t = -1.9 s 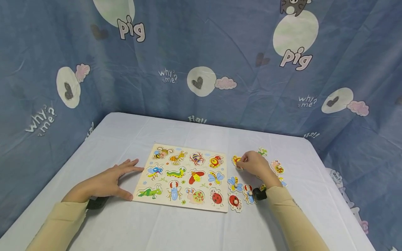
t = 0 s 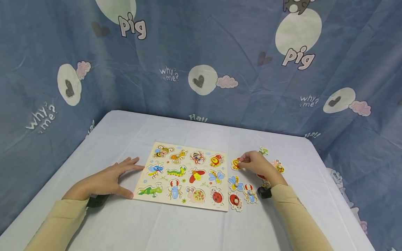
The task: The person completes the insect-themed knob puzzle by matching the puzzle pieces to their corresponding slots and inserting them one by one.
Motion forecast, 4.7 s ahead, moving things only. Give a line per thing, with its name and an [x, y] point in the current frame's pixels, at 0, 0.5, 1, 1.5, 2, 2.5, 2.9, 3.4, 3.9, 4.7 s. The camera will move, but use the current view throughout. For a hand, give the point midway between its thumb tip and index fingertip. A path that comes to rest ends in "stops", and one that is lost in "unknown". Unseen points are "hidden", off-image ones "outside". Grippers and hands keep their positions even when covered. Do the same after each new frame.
red and yellow bug puzzle piece: [237, 164] [235, 160] [228, 158] [221, 158] [216, 160] stops
right hand: [233, 164] [231, 160] [225, 158] [218, 158] [212, 161] [211, 161] [212, 161] [220, 159] [234, 160] [255, 163]

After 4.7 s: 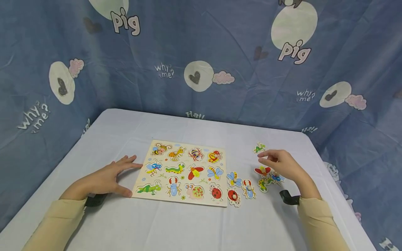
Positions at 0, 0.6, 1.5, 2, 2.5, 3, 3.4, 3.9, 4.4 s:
right hand: [252, 159] [264, 168] [268, 176] [271, 176] [275, 178] [277, 180] stops

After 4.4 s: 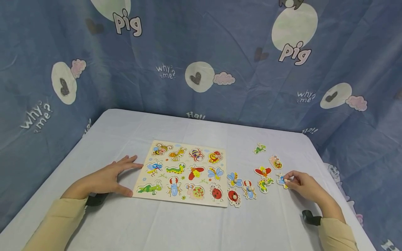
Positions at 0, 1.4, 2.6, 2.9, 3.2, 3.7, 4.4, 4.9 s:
blue mosquito puzzle piece: [284, 181] [257, 165] [213, 157] [199, 157] [189, 160] [176, 163] [160, 165] [153, 167]
right hand: [277, 181] [250, 165] [207, 157] [193, 158] [184, 159] [170, 163] [155, 164] [149, 167]

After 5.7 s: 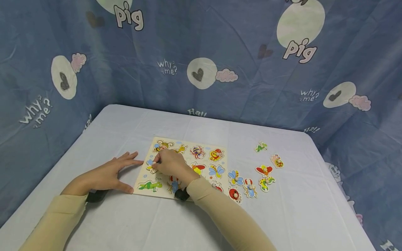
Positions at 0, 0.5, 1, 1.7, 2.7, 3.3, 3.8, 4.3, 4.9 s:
right hand: [148, 166] [149, 166] [149, 166] [150, 165] [173, 153] [195, 153] [217, 158] [237, 165] [253, 177]

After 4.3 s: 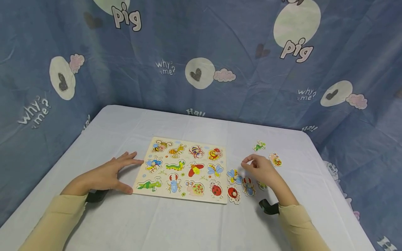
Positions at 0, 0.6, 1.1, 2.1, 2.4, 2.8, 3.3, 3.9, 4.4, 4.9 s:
green caterpillar puzzle piece: [262, 185] [262, 185] [264, 183] [267, 185] [270, 186] [269, 187] [266, 186] [262, 188] [261, 186] [249, 174]
right hand: [236, 164] [252, 176] [254, 180] [262, 184] [263, 186] [262, 187] [259, 187] [257, 189] [257, 188] [244, 175]

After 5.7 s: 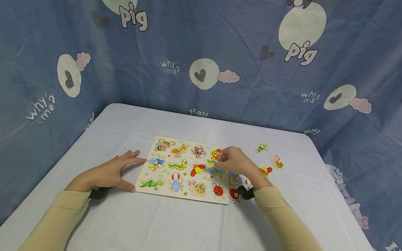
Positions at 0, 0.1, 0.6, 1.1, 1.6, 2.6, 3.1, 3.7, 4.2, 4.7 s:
green caterpillar puzzle piece: [215, 163] [212, 163] [191, 164] [178, 165] stops
right hand: [212, 164] [208, 164] [190, 164] [176, 165] [172, 167] [174, 164] [192, 158] [222, 158] [241, 162] [253, 166]

